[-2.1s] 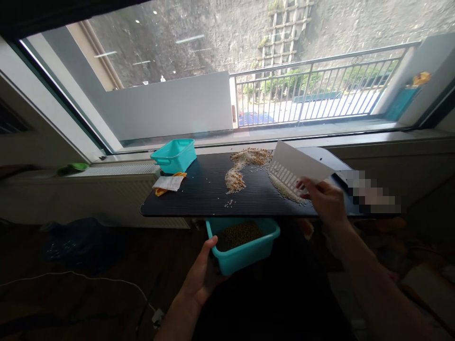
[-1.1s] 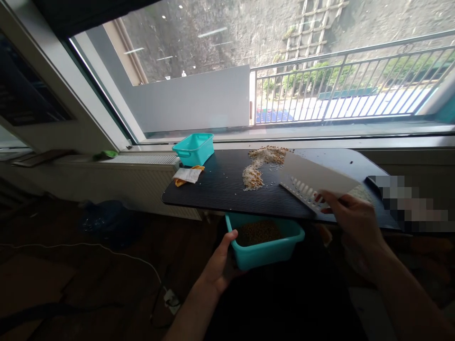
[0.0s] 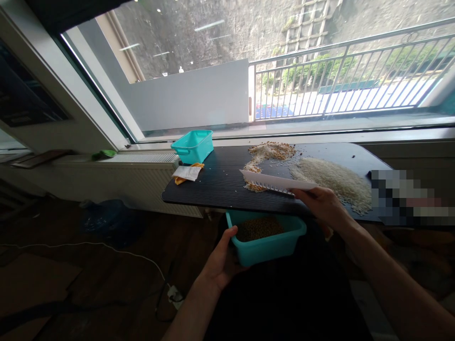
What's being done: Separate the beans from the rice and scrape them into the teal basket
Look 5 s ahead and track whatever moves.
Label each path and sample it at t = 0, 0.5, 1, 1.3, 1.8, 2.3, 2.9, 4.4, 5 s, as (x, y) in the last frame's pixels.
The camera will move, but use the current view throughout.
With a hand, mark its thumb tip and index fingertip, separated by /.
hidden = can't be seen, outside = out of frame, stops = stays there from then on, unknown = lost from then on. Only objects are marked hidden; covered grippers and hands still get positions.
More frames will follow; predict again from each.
white slotted plastic scraper: (276, 184) (272, 181) (283, 189) (281, 188) (276, 189) (254, 195) (287, 187) (278, 177) (268, 181)
teal basket with beans: (265, 237) (267, 237) (268, 238) (268, 238) (257, 235) (254, 235) (260, 236) stops
left hand: (234, 225)/(244, 231) (235, 226)/(246, 232) (237, 227)/(246, 232) (237, 227)/(246, 232) (229, 226)/(239, 230) (226, 227)/(235, 229) (230, 228)/(239, 231) stops
right hand: (293, 192)/(293, 196) (287, 187)/(286, 186) (300, 195)/(299, 197) (297, 194)/(298, 199) (295, 196)/(294, 200) (275, 200)/(274, 203) (298, 199)/(298, 204) (289, 187)/(288, 192) (282, 190)/(281, 196)

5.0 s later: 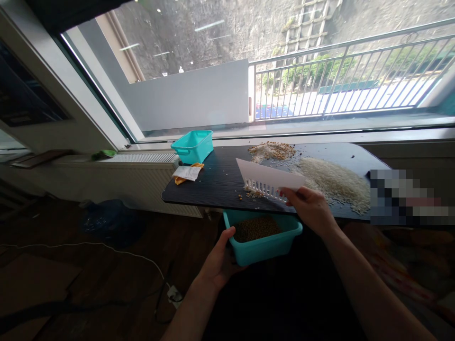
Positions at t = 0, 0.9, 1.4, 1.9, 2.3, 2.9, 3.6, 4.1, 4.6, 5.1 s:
white slotted plastic scraper: (269, 181) (284, 190) (271, 191) (276, 196) (265, 197) (243, 193) (230, 207) (244, 210) (289, 194) (252, 204)
teal basket with beans: (262, 238) (254, 233) (254, 233) (255, 233) (254, 232) (240, 230) (240, 238) (255, 241) (267, 239) (262, 240)
left hand: (233, 226)/(243, 232) (227, 225)/(234, 230) (226, 225)/(235, 230) (227, 225)/(235, 228) (226, 225)/(234, 228) (214, 226)/(223, 227) (220, 228)/(228, 231) (235, 227)/(243, 230) stops
right hand: (282, 190)/(281, 196) (298, 201)/(297, 204) (286, 200)/(287, 204) (292, 207)/(291, 209) (281, 206)/(279, 208) (257, 200)/(256, 201) (256, 229)/(240, 214) (265, 226)/(251, 212) (308, 210)/(294, 200) (277, 216)/(263, 207)

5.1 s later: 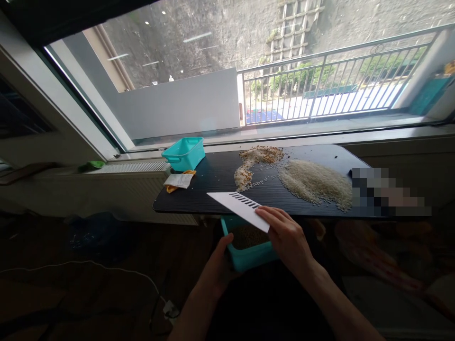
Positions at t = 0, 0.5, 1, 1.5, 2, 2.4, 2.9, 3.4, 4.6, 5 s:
white slotted plastic scraper: (242, 208) (255, 185) (250, 185) (262, 194) (264, 193) (260, 193) (266, 194) (269, 196) (261, 194) (257, 199)
left hand: (231, 233)/(239, 236) (227, 232)/(235, 234) (226, 232)/(236, 235) (228, 233)/(238, 237) (228, 233)/(237, 236) (228, 233)/(237, 236) (226, 233)/(236, 236) stops
right hand: (267, 219)/(254, 210) (272, 191)/(266, 187) (265, 188)/(262, 188) (278, 199)/(275, 195) (280, 200)/(277, 199) (275, 199)/(273, 199) (280, 201)/(278, 203) (281, 206)/(282, 210) (275, 202)/(278, 210) (272, 206)/(277, 214)

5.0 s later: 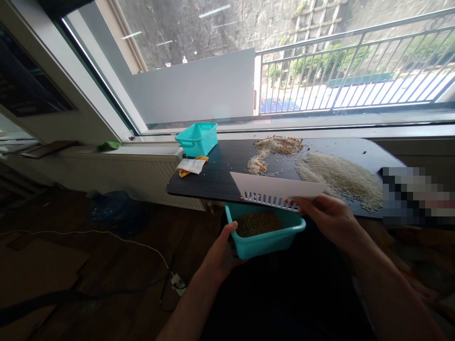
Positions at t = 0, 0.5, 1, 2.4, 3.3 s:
white slotted plastic scraper: (274, 190) (272, 180) (270, 180) (272, 188) (308, 179)
teal basket with beans: (264, 230) (260, 229) (259, 229) (253, 228) (266, 231)
left hand: (235, 222)/(242, 224) (232, 221)/(240, 224) (231, 221)/(240, 225) (225, 221)/(234, 224) (237, 224)/(244, 226)
right hand: (292, 199)/(295, 207) (287, 188)/(287, 193) (286, 186)/(286, 191) (287, 195)/(286, 197) (318, 188)/(320, 191)

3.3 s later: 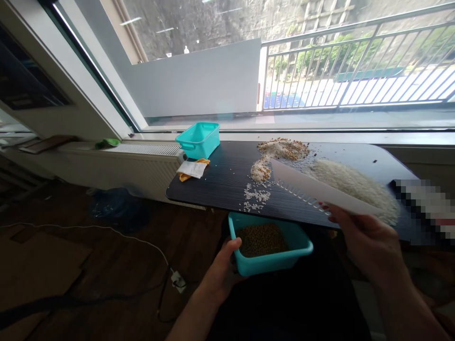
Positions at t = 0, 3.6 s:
white slotted plastic scraper: (316, 194) (307, 183)
teal basket with beans: (269, 244) (285, 240)
left hand: (238, 237)/(245, 237) (252, 231)/(250, 227)
right hand: (328, 206)/(329, 208) (320, 189)/(311, 190)

